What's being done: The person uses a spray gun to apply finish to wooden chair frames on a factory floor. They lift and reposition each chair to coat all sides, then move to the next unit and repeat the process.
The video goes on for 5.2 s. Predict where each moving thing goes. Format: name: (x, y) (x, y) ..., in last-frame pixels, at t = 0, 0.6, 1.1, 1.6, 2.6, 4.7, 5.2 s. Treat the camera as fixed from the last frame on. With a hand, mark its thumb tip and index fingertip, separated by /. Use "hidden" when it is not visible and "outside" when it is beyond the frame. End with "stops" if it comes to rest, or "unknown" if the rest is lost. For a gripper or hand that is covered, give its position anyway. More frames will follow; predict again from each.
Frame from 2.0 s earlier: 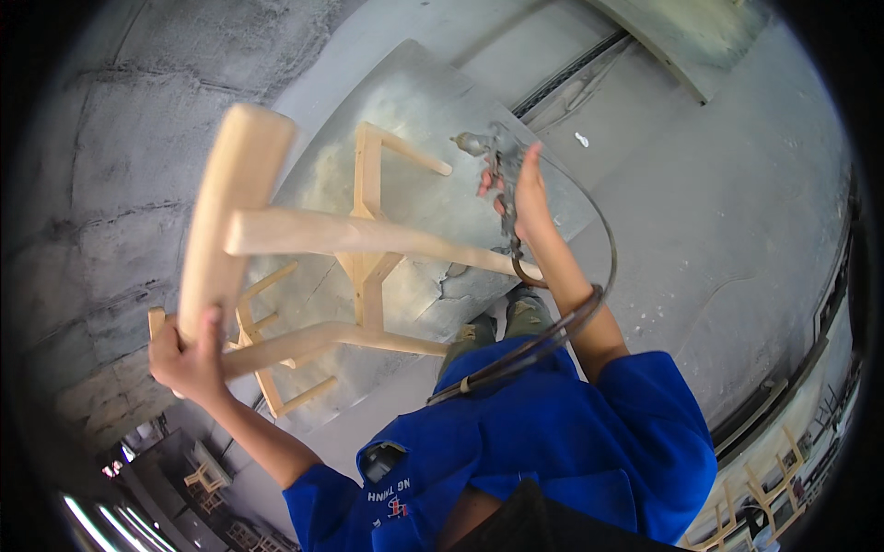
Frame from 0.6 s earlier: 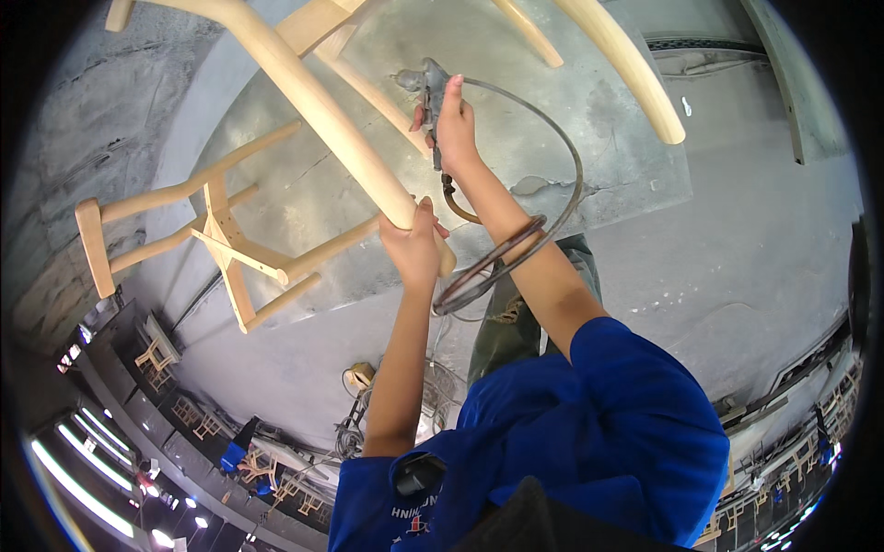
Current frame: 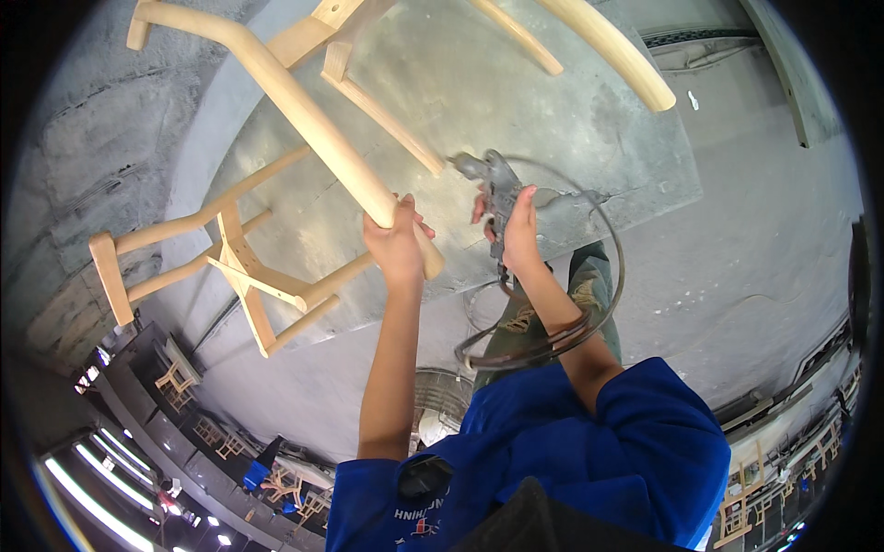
metal spray gun with hoses: (499, 186) (504, 57) (431, 124) (483, 186) (790, 316) (744, 226) (731, 225)
wooden chair frame: (329, 25) (353, 21) (337, 57) (302, 84) (390, 121) (547, 46) (547, 46)
left hand: (409, 197)/(397, 197) (397, 193)/(388, 199) (401, 198)/(389, 201) (423, 214)/(411, 218) (516, 269)/(492, 257) (578, 328)/(573, 327) (622, 443)/(609, 429)
right hand: (532, 181)/(481, 191) (492, 66)/(492, 65) (428, 151)/(436, 121) (532, 196)/(466, 180) (687, 538)/(661, 96) (782, 238)/(738, 212) (764, 231)/(721, 214)

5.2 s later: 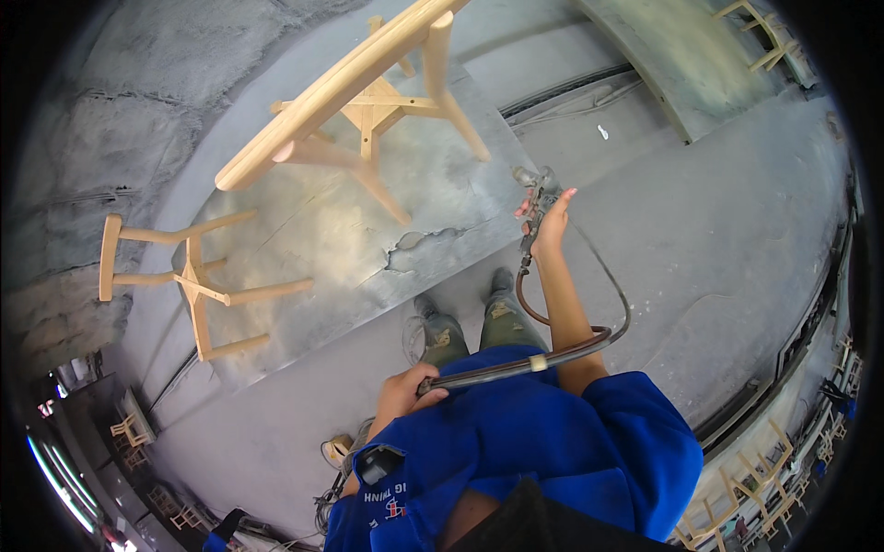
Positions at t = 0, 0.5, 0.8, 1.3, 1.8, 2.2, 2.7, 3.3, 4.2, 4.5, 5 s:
metal spray gun with hoses: (540, 197) (468, 225) (454, 254) (471, 255) (316, 290) (611, 66) (507, 338) (578, 301) (625, 157) (554, 159) (551, 188)
wooden chair frame: (373, 108) (373, 108) (373, 108) (373, 108) (373, 108) (373, 108) (377, 106) (386, 184) (384, 128) stops
left hand: (447, 392)/(433, 379) (424, 391)/(416, 378) (387, 391)/(384, 383) (368, 389)/(377, 371) (359, 402)/(380, 379) (370, 399)/(388, 377) (247, 191)/(228, 159) (468, 346)/(470, 357) (487, 302)/(491, 304) (468, 314)/(471, 329) (492, 346)/(486, 305)
right hand: (576, 190)/(531, 194) (499, 208)/(457, 220) (468, 239)/(448, 255) (529, 265)/(456, 252) (284, 368)/(351, 265) (675, 27)/(600, 109) (523, 348)/(505, 345) (571, 304)/(562, 298) (663, 166)/(602, 153) (575, 140)/(546, 154) (563, 175)/(545, 187)

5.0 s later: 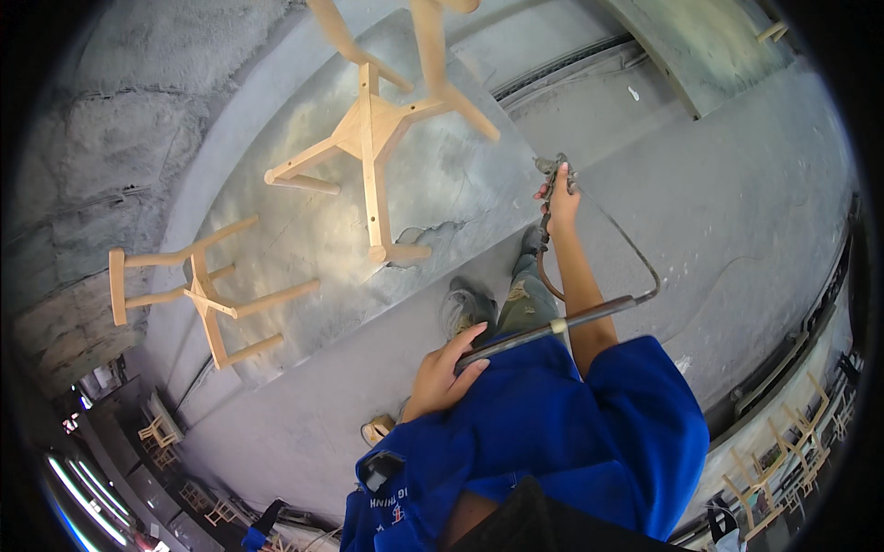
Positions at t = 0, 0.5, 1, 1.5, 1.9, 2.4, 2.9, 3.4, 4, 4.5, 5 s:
metal spray gun with hoses: (554, 179) (515, 224) (488, 271) (483, 250) (407, 200) (450, 226) (528, 274) (539, 268) (605, 205) (572, 194) (518, 225)
wooden chair frame: (370, 127) (370, 127) (370, 127) (370, 127) (370, 127) (370, 127) (359, 142) (378, 219) (362, 125) stops
left hand: (489, 365)/(482, 323) (474, 387)/(479, 353) (474, 384)/(478, 352) (467, 346)/(471, 329) (449, 329)/(452, 316) (372, 303)/(365, 294) (372, 221)/(386, 236) (418, 303)/(433, 301) (424, 153)/(433, 160) (514, 306)/(517, 327) (450, 352)/(462, 359)
right hand: (566, 165)/(548, 178) (541, 209)/(507, 222) (506, 255)/(475, 274) (482, 235)/(480, 252) (415, 181)/(396, 199) (445, 217)/(444, 231) (516, 285)/(534, 273) (544, 277)/(541, 266) (617, 203)/(603, 189) (591, 179)/(567, 196) (515, 233)/(518, 214)

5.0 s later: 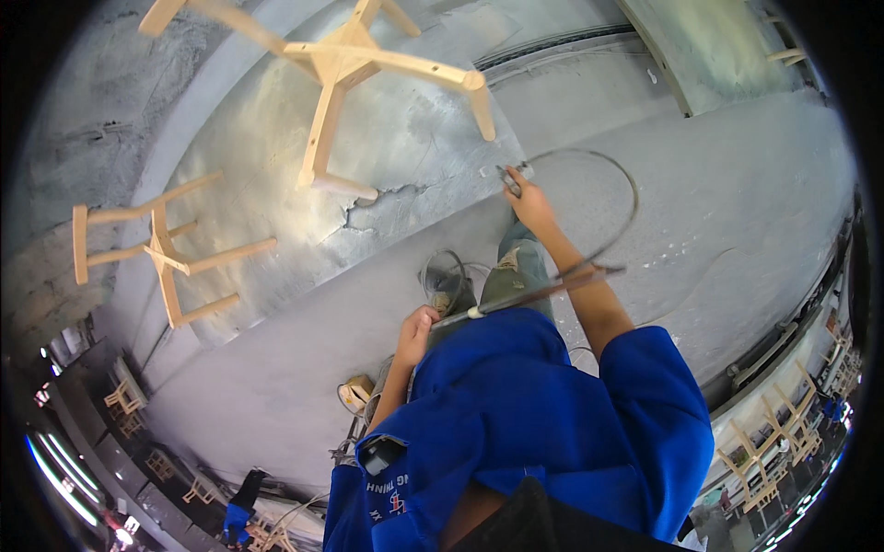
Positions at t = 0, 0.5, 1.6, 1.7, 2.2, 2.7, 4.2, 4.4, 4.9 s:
metal spray gun with hoses: (510, 179) (482, 200) (431, 198) (433, 200) (388, 232) (296, 257) (213, 90) (200, 92) outside
left hand: (426, 313)/(437, 322) (417, 358)/(402, 344) (433, 344)/(424, 333) (421, 346)/(414, 335) (317, 379)/(316, 370) (293, 369)/(292, 366) (260, 356)/(287, 322) (264, 356)/(293, 314) (283, 342)/(309, 293)
right hand: (505, 187)/(511, 168) (481, 215)/(479, 180) (437, 185)/(430, 199) (437, 186)/(430, 198) (378, 238)/(385, 225) (305, 269)/(286, 246) (231, 98)/(197, 86) (218, 94)/(179, 87) (319, 10)/outside

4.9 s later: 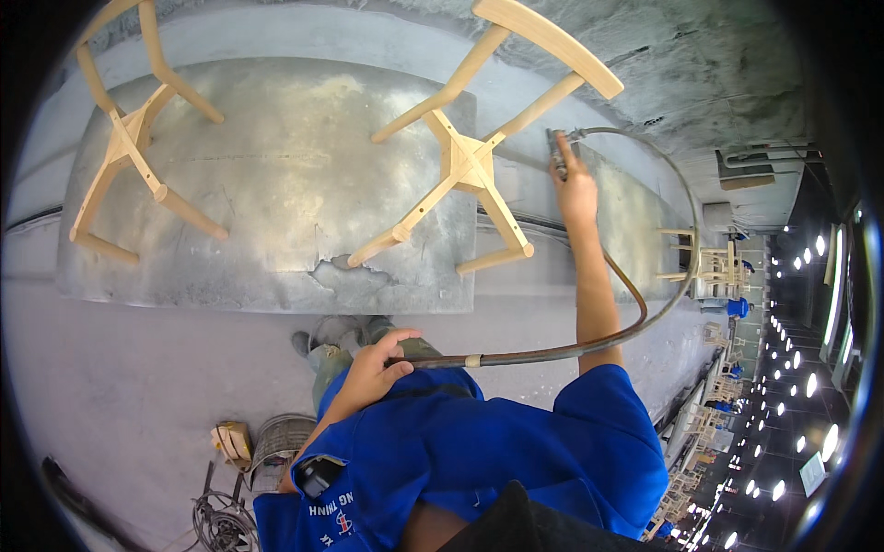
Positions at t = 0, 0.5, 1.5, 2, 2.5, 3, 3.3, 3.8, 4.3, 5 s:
metal spray gun with hoses: (558, 152) (573, 203) (622, 183) (651, 180) (647, 69) outside (468, 8) (646, 163) (586, 341) (583, 409)
left hand: (415, 368)/(417, 333) (491, 349)/(489, 314) (548, 311)/(546, 291) (558, 309)/(554, 293) (511, 321)/(508, 301) (410, 326)/(432, 293) (417, 328)/(440, 300) (458, 347)/(463, 323) (527, 389)/(526, 370) (605, 406)/(606, 388)
right hand: (551, 166)/(560, 134) (562, 208)/(571, 193) (624, 184)/(616, 175) (662, 175)/(647, 174) (658, 50)/(641, 55) outside (446, 23)/(455, 14) (640, 157)/(652, 152) (595, 337)/(579, 335) (590, 409)/(578, 405)

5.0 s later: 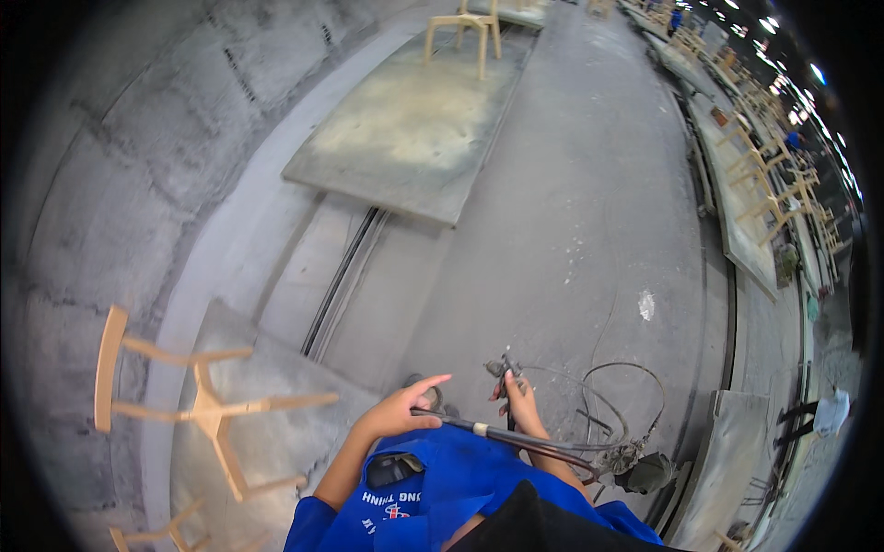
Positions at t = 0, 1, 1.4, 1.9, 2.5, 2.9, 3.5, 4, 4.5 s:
metal spray gun with hoses: (507, 377) (604, 270) (611, 161) (596, 92) (585, 56) (574, 47) (520, 15) (508, 26) (532, 52)
wooden chair frame: (467, 22) (467, 22) (467, 22) (467, 22) (464, 25) (472, 27) (467, 47) (462, 49) (418, 57)
left hand: (443, 429)/(446, 380) (555, 179)/(554, 182) (577, 114)/(574, 119) (553, 51)/(551, 53) outside outside (505, 7)/(491, 12) outside (488, 48)/(483, 50)
right hand: (508, 371)/(500, 377) (612, 252)/(599, 266) (612, 152)/(605, 162) (600, 87)/(592, 95) (588, 51)/(582, 59) (578, 41)/(570, 48) (522, 10)/(516, 17) (508, 20)/(504, 27) (532, 44)/(531, 55)

